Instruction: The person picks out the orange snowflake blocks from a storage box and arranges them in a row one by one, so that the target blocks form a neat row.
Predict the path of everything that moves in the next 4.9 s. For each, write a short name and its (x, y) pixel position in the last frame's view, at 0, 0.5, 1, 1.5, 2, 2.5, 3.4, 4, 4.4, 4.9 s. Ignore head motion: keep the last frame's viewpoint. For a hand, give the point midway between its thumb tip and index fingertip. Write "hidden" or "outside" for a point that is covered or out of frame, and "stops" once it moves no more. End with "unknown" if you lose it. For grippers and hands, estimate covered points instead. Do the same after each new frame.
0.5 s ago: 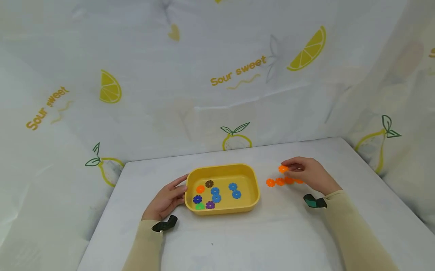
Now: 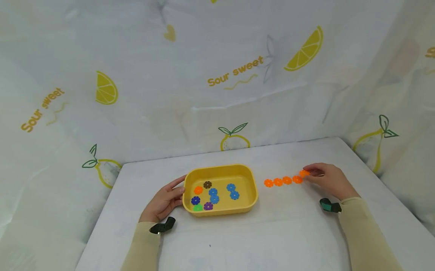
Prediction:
orange snowflake block: (198, 190) (198, 190) (198, 190) (198, 190) (198, 190) (198, 190) (198, 190) (197, 188) (197, 187) (206, 180)
right hand: (310, 175) (311, 178) (311, 178) (312, 178) (312, 178) (279, 166) (201, 186) (200, 190) (201, 190) (209, 182)

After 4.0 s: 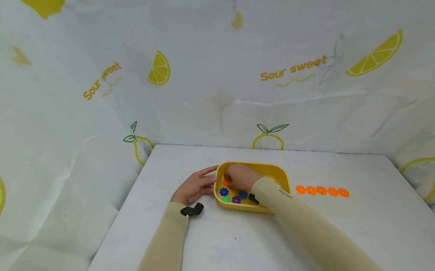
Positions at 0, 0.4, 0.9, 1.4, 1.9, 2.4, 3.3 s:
orange snowflake block: (227, 182) (228, 182) (238, 176) (254, 173) (284, 170) (326, 175) (355, 188)
right hand: (231, 184) (232, 185) (243, 179) (259, 176) (292, 173) (332, 178) (364, 191)

